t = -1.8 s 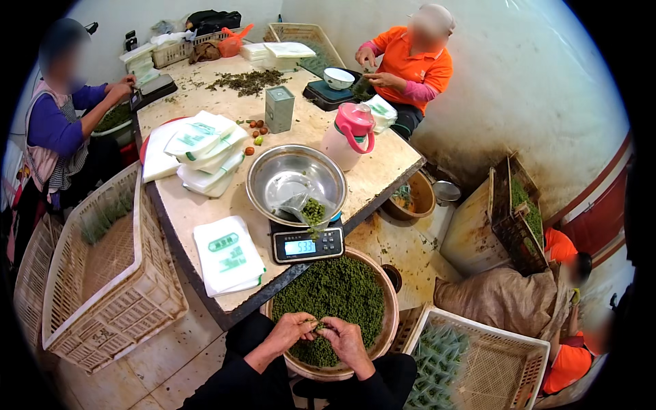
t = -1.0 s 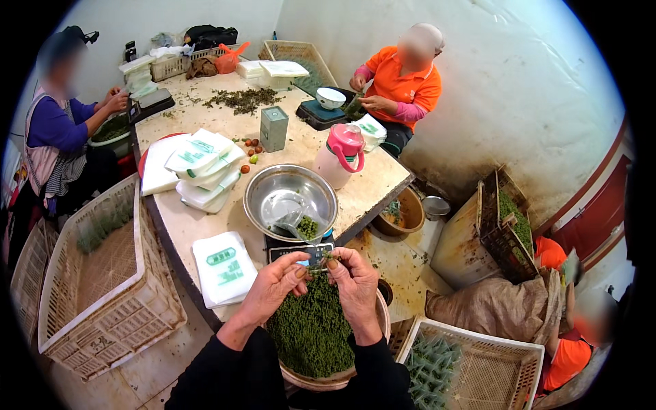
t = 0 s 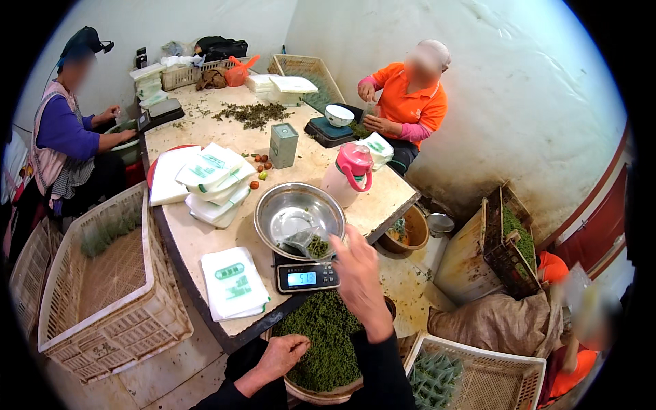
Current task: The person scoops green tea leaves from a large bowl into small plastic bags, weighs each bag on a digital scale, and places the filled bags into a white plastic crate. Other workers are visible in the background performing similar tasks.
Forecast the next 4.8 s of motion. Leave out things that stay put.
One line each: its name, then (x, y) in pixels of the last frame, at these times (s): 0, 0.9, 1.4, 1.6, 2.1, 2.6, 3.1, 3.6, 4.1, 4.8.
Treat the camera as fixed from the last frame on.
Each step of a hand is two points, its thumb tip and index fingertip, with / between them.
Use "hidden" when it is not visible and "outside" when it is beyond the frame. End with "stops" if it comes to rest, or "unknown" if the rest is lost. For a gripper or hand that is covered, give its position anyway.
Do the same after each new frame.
small clear plastic bag: (311, 244) (311, 244) (313, 279) (308, 281) (321, 325) (336, 368) (471, 403) hidden hidden hidden
small clear plastic bag: hidden hidden hidden hidden hidden hidden hidden hidden (234, 279) (304, 315)
left hand: (307, 346)/(308, 343) (304, 344)/(313, 328) (317, 307)/(318, 256) (319, 309)/(313, 272) (319, 328)/(318, 318) (344, 365)/(349, 359) (399, 367)/(409, 356) (262, 313)/(257, 298) (236, 289)/(232, 294) (309, 344)/(306, 339)
right hand: (339, 262)/(334, 241) (348, 273)/(339, 255) (336, 275)/(331, 256) (335, 303)/(318, 272) (327, 351)/(316, 333) (342, 386)/(343, 374) (471, 408)/(469, 409) (441, 397)/(450, 388) (366, 359)/(371, 349) (323, 335)/(332, 313)

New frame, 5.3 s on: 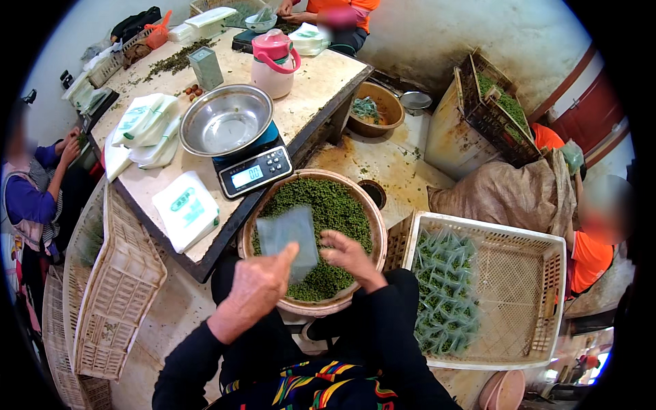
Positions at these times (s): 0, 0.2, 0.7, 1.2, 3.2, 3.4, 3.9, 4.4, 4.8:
small clear plastic bag: (287, 241) (293, 258) (306, 242) (303, 239) (302, 228) (292, 231) (303, 238) (308, 231) (308, 246)
left hand: (283, 265)/(294, 246) (290, 271)/(293, 258) (296, 238)/(299, 244) (302, 244)/(300, 247) (300, 238)/(302, 230) (305, 243)/(308, 233) (299, 241)/(304, 237) (289, 241)/(289, 242) (298, 251)/(302, 244)
right hand: (322, 251)/(323, 233) (298, 286)/(320, 259) (334, 262)/(335, 249) (309, 248)/(320, 227) (321, 252)/(320, 238) (316, 244)/(324, 232) (310, 243)/(316, 221) (312, 240)/(314, 238) (318, 248)/(320, 248)

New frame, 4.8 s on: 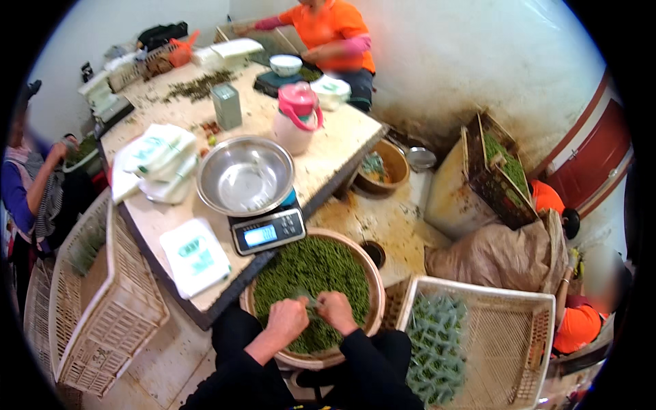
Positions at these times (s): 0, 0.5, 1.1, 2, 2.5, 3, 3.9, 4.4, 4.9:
small clear plastic bag: (309, 302) (290, 164) (254, 194) stops
left hand: (301, 309)/(304, 302) (277, 148)/(279, 143) (285, 314)/(287, 292) (299, 321)/(298, 313) (314, 289)/(312, 289) (297, 309)/(293, 309) (313, 306)/(316, 309) (309, 307)/(305, 307) (303, 307)/(300, 307)
right hand: (318, 306)/(320, 305) (302, 317)/(307, 307) (307, 319)/(307, 315) (332, 290)/(332, 283) (322, 289)/(321, 281) (270, 191)/(264, 179) (321, 310)/(318, 307) (329, 298)/(329, 294) (307, 220)/(305, 211)

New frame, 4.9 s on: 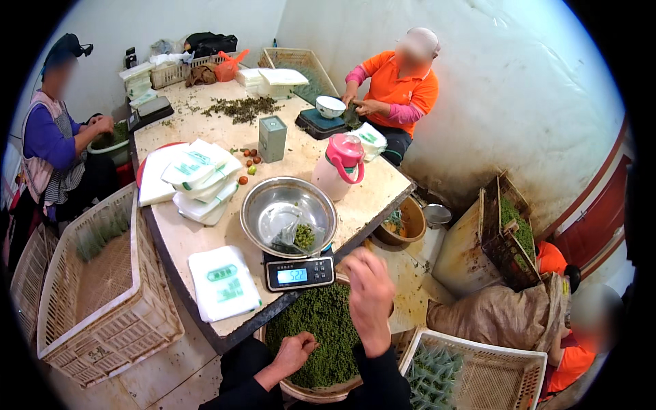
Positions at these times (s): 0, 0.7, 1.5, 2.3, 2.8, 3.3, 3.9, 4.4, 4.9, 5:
small clear plastic bag: (297, 237) (297, 237) (297, 237) (297, 237) (297, 237) (307, 226) (311, 280) (334, 348) (397, 367) (423, 372)
left hand: (315, 345)/(312, 345) (313, 346)/(317, 346) (312, 348)/(311, 345) (303, 293)/(311, 283) (312, 374)/(316, 368) (294, 329)/(291, 298) (313, 304)/(322, 269) (339, 347)/(346, 337) (415, 372)/(418, 368) (436, 376)/(444, 366)
right hand: (346, 270)/(346, 263) (322, 346)/(321, 344) (325, 246)/(326, 237) (335, 348)/(336, 343) (353, 339)/(346, 324) (333, 227)/(334, 225) (331, 294)/(329, 292) (346, 380)/(337, 362) (391, 379)/(390, 377) (417, 379)/(416, 377)

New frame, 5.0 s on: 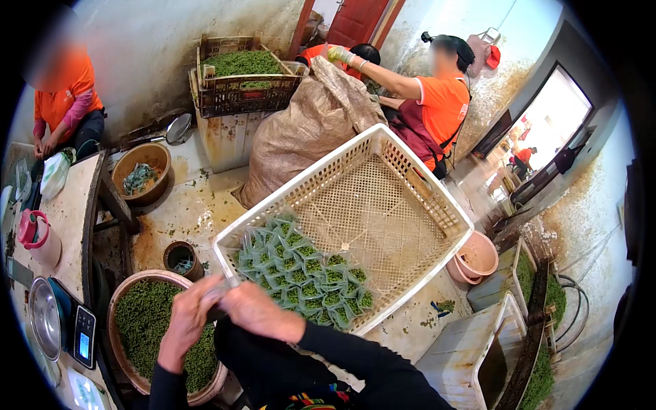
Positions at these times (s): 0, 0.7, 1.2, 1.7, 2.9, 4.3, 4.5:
small clear plastic bag: (216, 298) (331, 250) hidden hidden hidden hidden hidden
small clear plastic bag: hidden hidden (89, 390) (90, 389) (124, 367) (150, 336) (144, 335)
left hand: (219, 297)/(217, 277) (166, 380)/(152, 364) (99, 397)/(101, 398) (100, 395)/(104, 402) (130, 387)/(120, 378) (144, 343)/(149, 343) (144, 343)/(146, 340)
right hand: (226, 305)/(222, 305) (335, 249)/(336, 238) (160, 343)/(164, 339) (153, 359)/(152, 356) (138, 358)/(139, 355) (153, 336)/(148, 319) (153, 346)/(145, 326)

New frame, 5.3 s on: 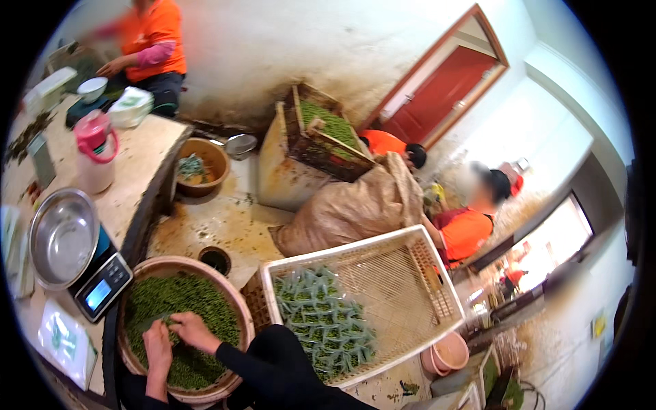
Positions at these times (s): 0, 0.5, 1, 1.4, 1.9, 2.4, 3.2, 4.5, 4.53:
small clear plastic bag: (159, 323) (168, 321) (167, 328) (165, 327) (170, 336) (165, 342) (161, 340) (162, 336) (159, 335)
left hand: (163, 325)/(166, 326) (166, 328)/(167, 322) (180, 336)/(179, 327) (178, 334)/(174, 325) (189, 335)/(189, 326) (157, 341)/(158, 335) (151, 338)/(150, 333) (152, 331)/(157, 327) (148, 330)/(153, 326)
right hand: (171, 325)/(172, 322) (185, 341)/(180, 313) (191, 336)/(190, 319) (188, 337)/(185, 316) (188, 332)/(184, 320) (195, 314)/(192, 297) (199, 317)/(197, 317) (196, 331)/(193, 324) (199, 328)/(195, 322)

